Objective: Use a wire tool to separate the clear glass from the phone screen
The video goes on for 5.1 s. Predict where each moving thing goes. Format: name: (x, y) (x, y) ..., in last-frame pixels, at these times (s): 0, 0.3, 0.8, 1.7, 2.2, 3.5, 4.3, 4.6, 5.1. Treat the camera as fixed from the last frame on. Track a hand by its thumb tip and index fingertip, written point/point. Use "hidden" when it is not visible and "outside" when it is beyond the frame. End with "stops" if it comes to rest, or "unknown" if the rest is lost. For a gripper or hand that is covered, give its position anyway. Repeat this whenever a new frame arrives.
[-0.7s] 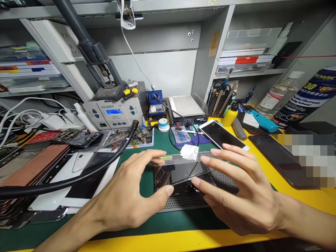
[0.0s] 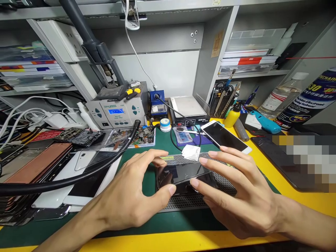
left hand: (171, 185)/(168, 157) (171, 180)/(168, 163) (172, 176)/(172, 163) (164, 152)/(176, 173) (160, 148)/(178, 181) (159, 183)/(168, 146) stops
right hand: (214, 194)/(196, 184) (214, 183)/(202, 178) (212, 183)/(201, 176) (211, 173)/(197, 158) (207, 165)/(192, 154) (219, 171)/(210, 168) (218, 172)/(208, 174) stops

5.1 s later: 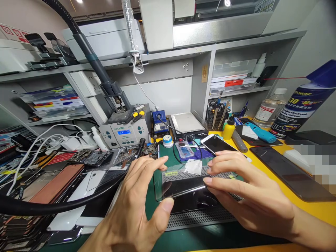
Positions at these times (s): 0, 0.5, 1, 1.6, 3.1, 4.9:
clear glass screen panel: (184, 180) (184, 179) (184, 181) (182, 182) (190, 187) (186, 183)
left hand: (165, 198)/(169, 162) (165, 197)/(169, 162) (166, 200)/(168, 163) (166, 200)/(167, 163) (162, 213)/(172, 170) (155, 200)/(164, 172)
right hand: (216, 183)/(207, 185) (218, 184)/(207, 184) (217, 184)/(206, 187) (210, 196)/(197, 193) (225, 208)/(204, 159) unknown

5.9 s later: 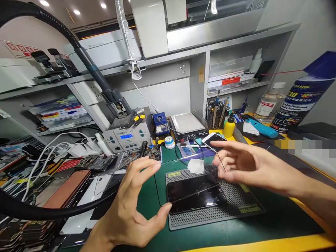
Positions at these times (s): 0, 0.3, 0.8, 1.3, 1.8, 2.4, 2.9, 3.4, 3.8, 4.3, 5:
clear glass screen panel: (188, 178) (186, 180) (191, 170) (187, 174) (188, 173) (190, 175) (190, 162) (190, 167) (190, 162) (186, 159) (183, 159)
left hand: (159, 198)/(158, 167) (157, 196)/(156, 165) (155, 174)/(158, 172) (160, 186)/(158, 195) (163, 190)/(162, 205) (163, 187)/(161, 202) (155, 180)/(153, 173) (162, 187)/(156, 163) (159, 194)/(161, 191) (166, 177)/(168, 179) (165, 175)/(164, 181)
right hand: (223, 174)/(209, 146) (221, 161)/(220, 167) (219, 160)/(222, 168) (216, 163)/(219, 171) (214, 162)/(217, 170) (216, 160)/(220, 167) (215, 160)/(217, 162) (216, 160)/(217, 161) (216, 160)/(217, 158) (219, 157)/(216, 161) (219, 159)/(214, 165)

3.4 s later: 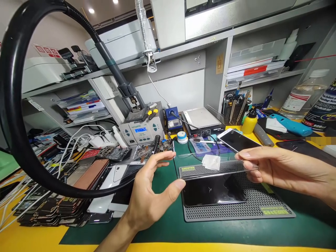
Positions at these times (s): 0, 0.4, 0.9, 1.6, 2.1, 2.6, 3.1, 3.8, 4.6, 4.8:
clear glass screen panel: (210, 162) (208, 157) (205, 153) (203, 153) (203, 153) (207, 155) (212, 159) (212, 167) (217, 189) (213, 187)
left hand: (181, 178)/(174, 155) (179, 186)/(183, 182) (187, 169)/(187, 172) (185, 167)/(183, 173) (183, 168)/(183, 177) (181, 171)/(168, 143) (186, 174)/(172, 144) (181, 185)/(169, 152) (184, 200)/(186, 166) (182, 198)/(184, 166)
right hand: (238, 156)/(239, 158) (238, 156)/(239, 155) (243, 153)/(238, 158) (243, 155)/(236, 161) (240, 154)/(236, 156) (240, 157)/(240, 155) (239, 158)/(241, 157) (240, 160)/(241, 164) (246, 181)/(249, 185) (242, 181)/(246, 185)

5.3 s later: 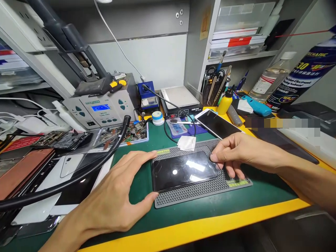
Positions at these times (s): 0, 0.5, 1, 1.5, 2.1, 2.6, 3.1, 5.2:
left hand: (151, 187)/(158, 155) (148, 183)/(150, 151) (147, 183)/(151, 152) (148, 185)/(151, 154) (149, 188)/(154, 155) (150, 187)/(156, 155) stops
right hand: (210, 162)/(216, 165) (219, 170)/(204, 149) (222, 183)/(203, 146) (221, 183)/(202, 147) (220, 180)/(201, 147) (219, 179)/(201, 145) (218, 178)/(202, 146) (220, 180)/(203, 150)

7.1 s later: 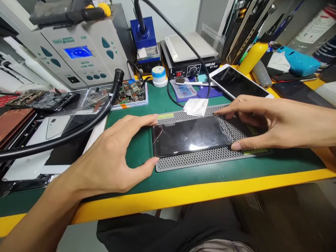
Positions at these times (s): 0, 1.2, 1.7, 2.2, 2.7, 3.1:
clear glass screen panel: (191, 135) (191, 134) (193, 130) (195, 126) stops
left hand: (153, 157)/(159, 118) (153, 155)/(158, 116) (154, 148)/(154, 111) (154, 140)/(153, 110) stops

